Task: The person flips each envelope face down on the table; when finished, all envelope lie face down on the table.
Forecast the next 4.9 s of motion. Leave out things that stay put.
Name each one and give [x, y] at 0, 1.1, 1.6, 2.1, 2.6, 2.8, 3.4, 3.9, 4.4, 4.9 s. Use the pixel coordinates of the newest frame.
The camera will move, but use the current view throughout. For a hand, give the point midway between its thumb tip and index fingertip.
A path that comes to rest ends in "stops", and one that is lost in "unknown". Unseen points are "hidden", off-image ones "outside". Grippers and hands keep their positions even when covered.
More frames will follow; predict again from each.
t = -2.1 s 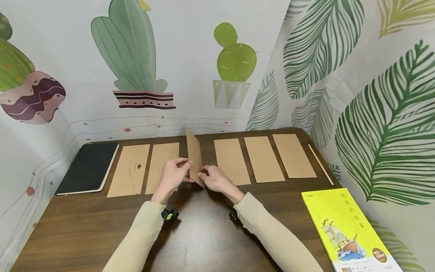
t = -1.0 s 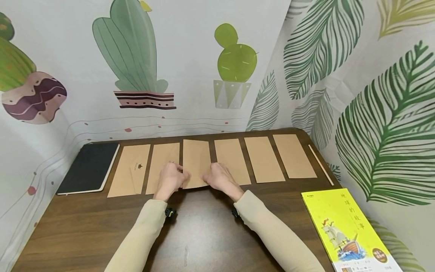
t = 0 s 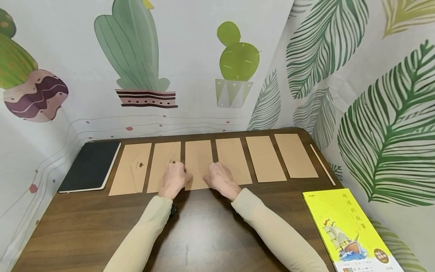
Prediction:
left hand: [188, 178] [161, 166] [155, 168] [149, 169] [151, 171] [152, 172] [152, 168] [151, 170] [154, 175] [160, 176]
right hand: [209, 179] [174, 184] [174, 181] [176, 182] [180, 180] [180, 180] [177, 174] [175, 174] [176, 172] [176, 169]

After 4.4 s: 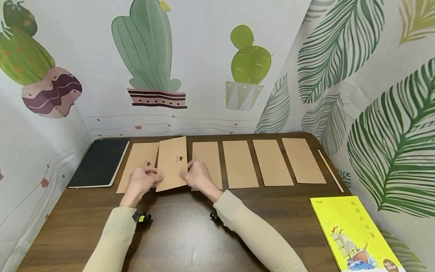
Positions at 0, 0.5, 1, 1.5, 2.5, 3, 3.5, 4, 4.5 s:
left hand: [162, 174] [168, 176] [172, 176] [176, 167] [164, 161] [156, 164] [159, 173] [159, 180] [160, 181]
right hand: [184, 172] [184, 170] [183, 167] [178, 165] [174, 173] [179, 168] [181, 170] [183, 180] [183, 181]

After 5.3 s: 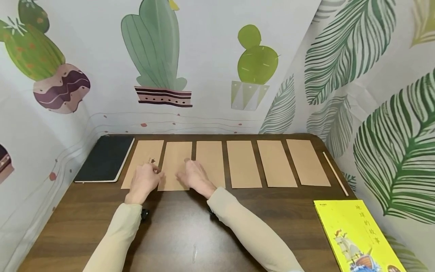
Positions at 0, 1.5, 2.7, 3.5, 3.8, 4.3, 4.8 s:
left hand: [161, 174] [131, 178] [131, 175] [131, 166] [130, 165] [130, 167] [134, 176]
right hand: [180, 170] [145, 178] [153, 175] [155, 173] stops

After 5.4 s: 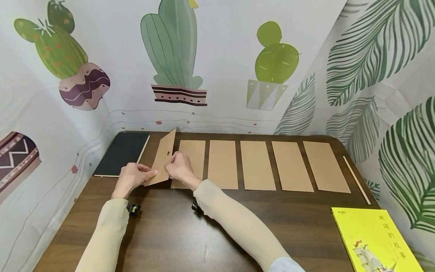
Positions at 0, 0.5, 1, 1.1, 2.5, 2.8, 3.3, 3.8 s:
left hand: [154, 173] [161, 162] [158, 158] [157, 158] [144, 170] [146, 174] stops
right hand: [170, 166] [162, 162] [158, 163] [158, 165] [162, 170] [167, 173] [167, 177] [163, 173]

